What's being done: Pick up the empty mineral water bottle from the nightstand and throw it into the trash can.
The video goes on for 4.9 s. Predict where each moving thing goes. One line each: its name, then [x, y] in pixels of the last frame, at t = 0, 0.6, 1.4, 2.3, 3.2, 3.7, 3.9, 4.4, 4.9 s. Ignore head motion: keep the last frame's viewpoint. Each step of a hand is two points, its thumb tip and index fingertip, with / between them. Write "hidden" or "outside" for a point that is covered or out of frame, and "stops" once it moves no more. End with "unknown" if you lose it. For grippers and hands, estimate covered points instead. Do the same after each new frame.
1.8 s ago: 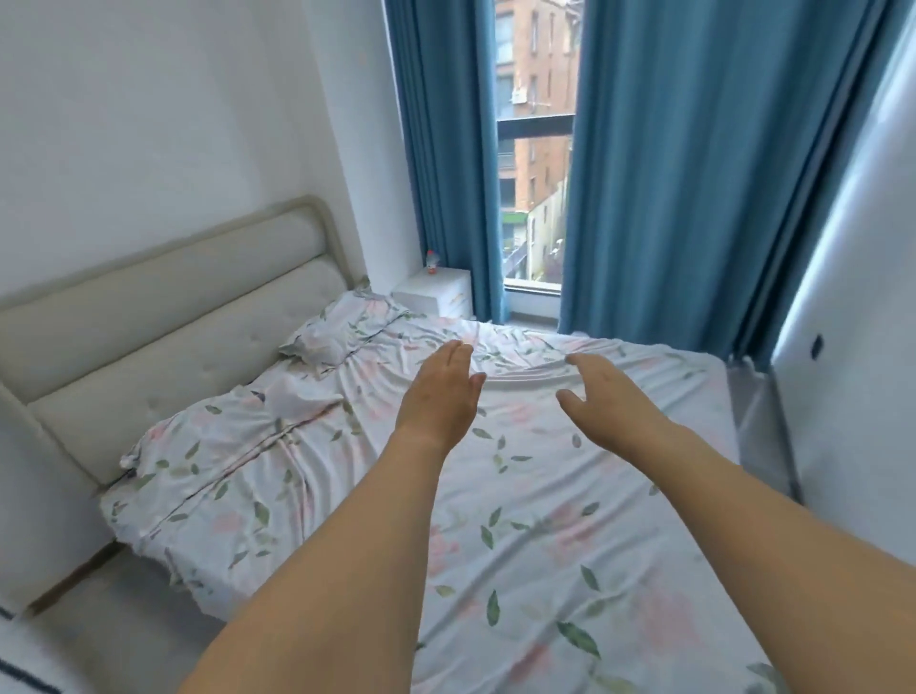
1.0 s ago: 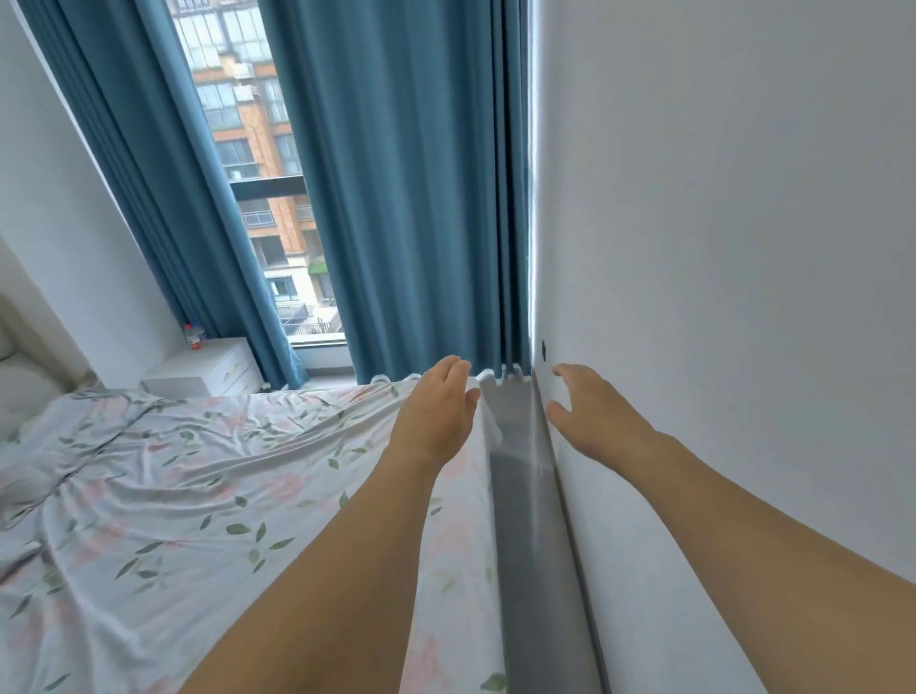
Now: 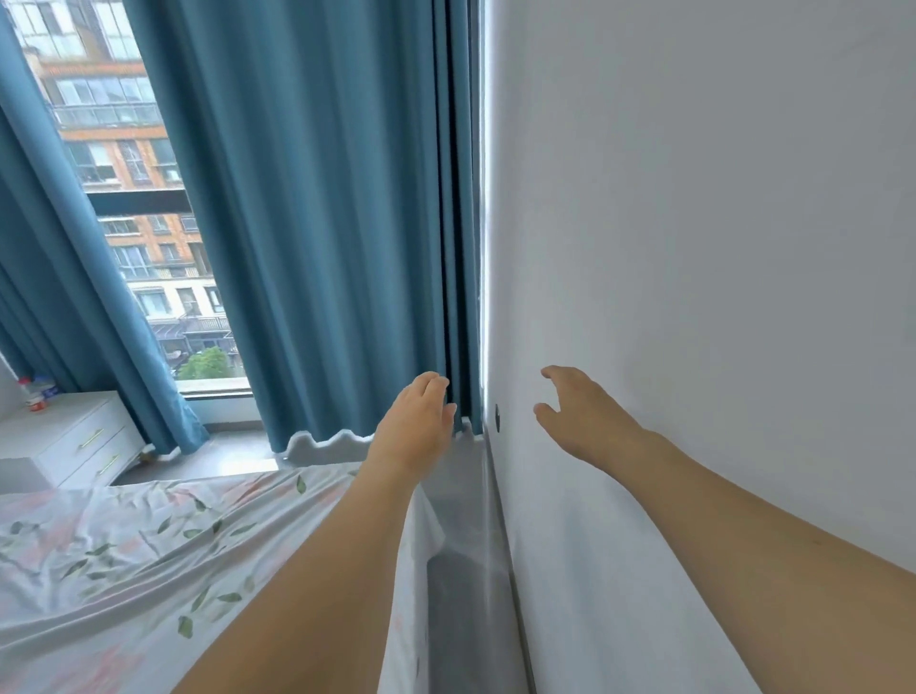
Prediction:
left hand: [448, 402]/[444, 381] [449, 320]/[445, 306] [431, 260]/[429, 253] [389, 227]/[384, 223] [312, 242]/[305, 241] [217, 264]/[202, 262] [174, 267]/[159, 265] [91, 272]/[73, 272] [16, 272]/outside
right hand: [541, 399]/[544, 363] [522, 313]/[522, 293] [486, 263]/[488, 257] [432, 228]/[433, 220] [345, 240]/[338, 235] [250, 247]/[238, 245] [208, 246]/[197, 245] [130, 255]/[117, 252] [62, 260]/[49, 259]

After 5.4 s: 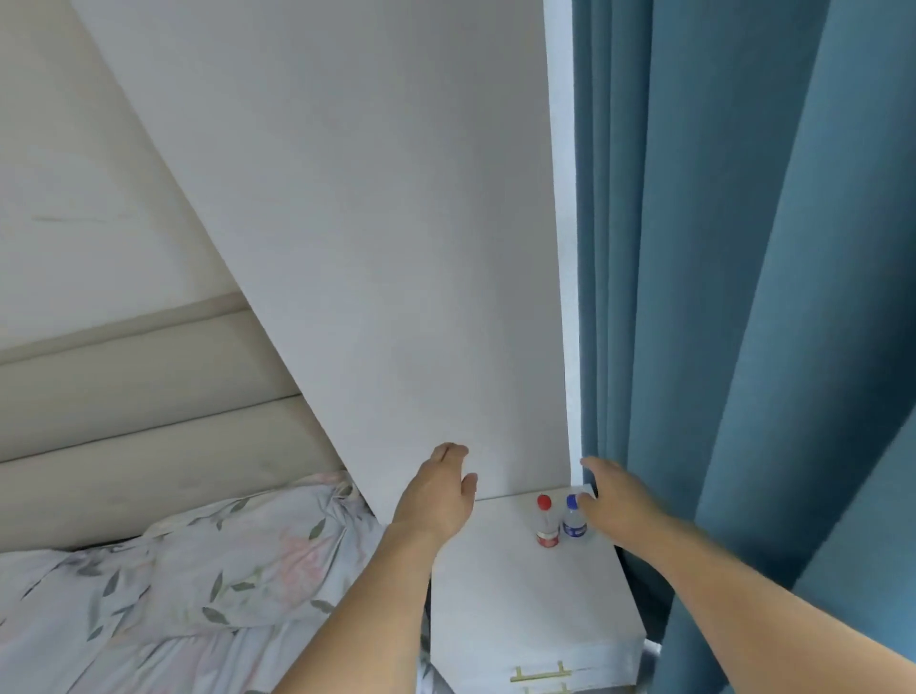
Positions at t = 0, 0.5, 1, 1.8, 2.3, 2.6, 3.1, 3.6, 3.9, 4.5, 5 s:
small bottle with red cap and label: [547, 522] [547, 522] [540, 514] [352, 544] outside outside hidden hidden hidden hidden hidden
small Pepsi bottle with blue cap: [574, 518] [574, 518] [569, 513] [407, 506] outside outside hidden hidden hidden hidden hidden
left hand: [469, 469]/[463, 445] [537, 465]/[531, 448] [540, 497]/[535, 483] [345, 523]/[329, 512] outside outside unknown
right hand: [582, 493]/[579, 470] [579, 475]/[577, 466] [565, 501]/[570, 495] [400, 488]/[400, 480] outside outside unknown

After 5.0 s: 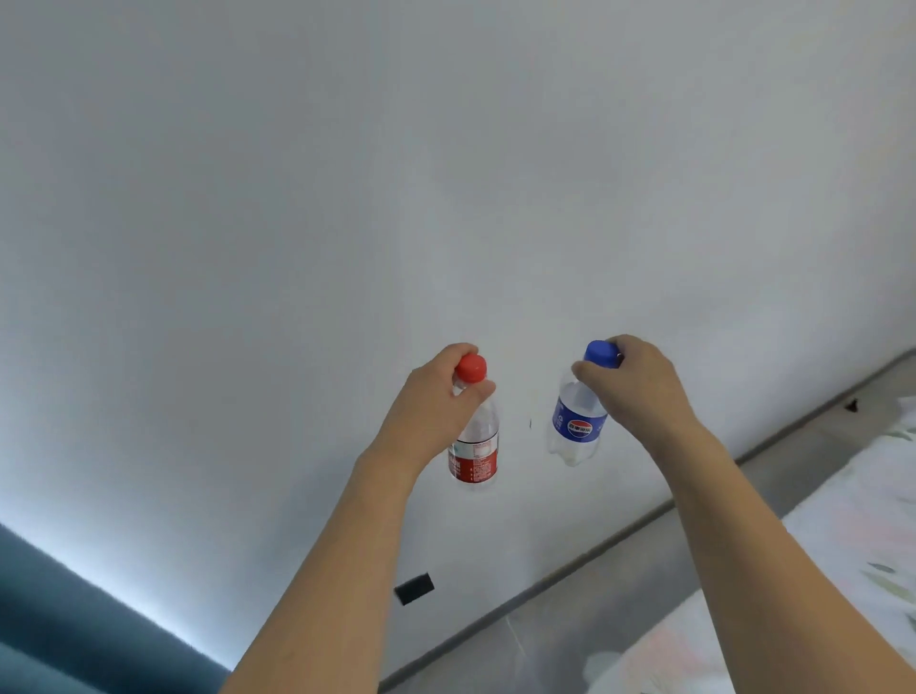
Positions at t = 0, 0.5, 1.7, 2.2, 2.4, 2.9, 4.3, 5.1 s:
small bottle with red cap and label: [474, 429] [605, 293] [909, 181] outside outside outside outside outside
small Pepsi bottle with blue cap: [581, 408] [677, 317] outside outside outside outside outside outside
left hand: [491, 381]/[481, 351] [633, 259]/[641, 238] outside outside outside outside outside outside
right hand: [586, 365]/[592, 358] [692, 286]/[702, 287] outside outside outside outside outside outside

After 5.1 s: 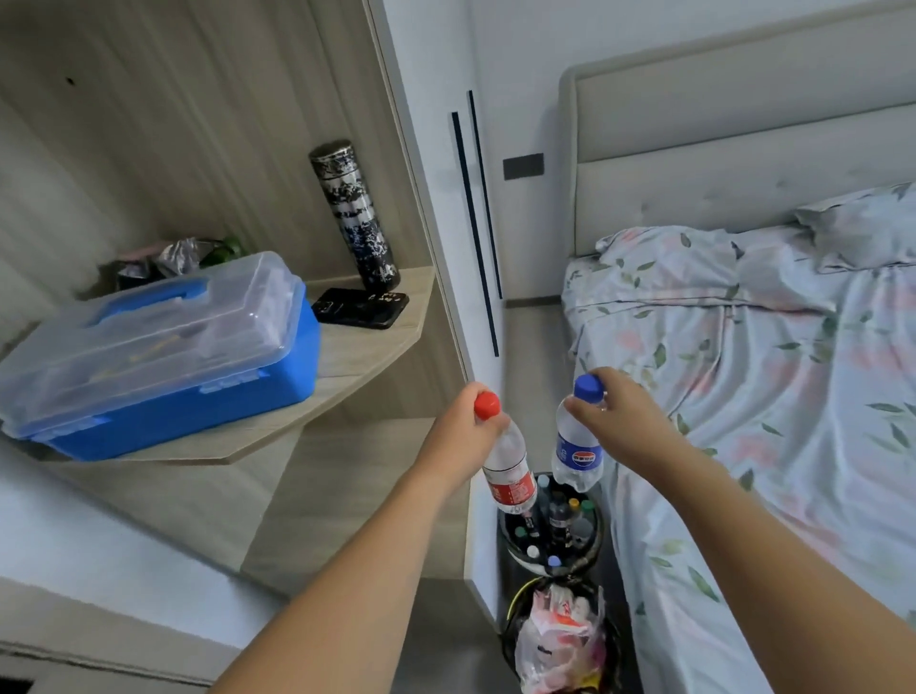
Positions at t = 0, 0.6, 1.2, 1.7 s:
small bottle with red cap and label: [505, 461] [536, 511] [534, 532] [535, 521]
small Pepsi bottle with blue cap: [580, 436] [575, 521] [570, 539] [568, 535]
left hand: [507, 412]/[499, 404] [536, 482]/[526, 460] [530, 502]/[521, 496] [535, 495]/[523, 478]
right hand: [567, 395]/[580, 391] [568, 499]/[577, 494] [565, 516]/[573, 506] [565, 511]/[582, 495]

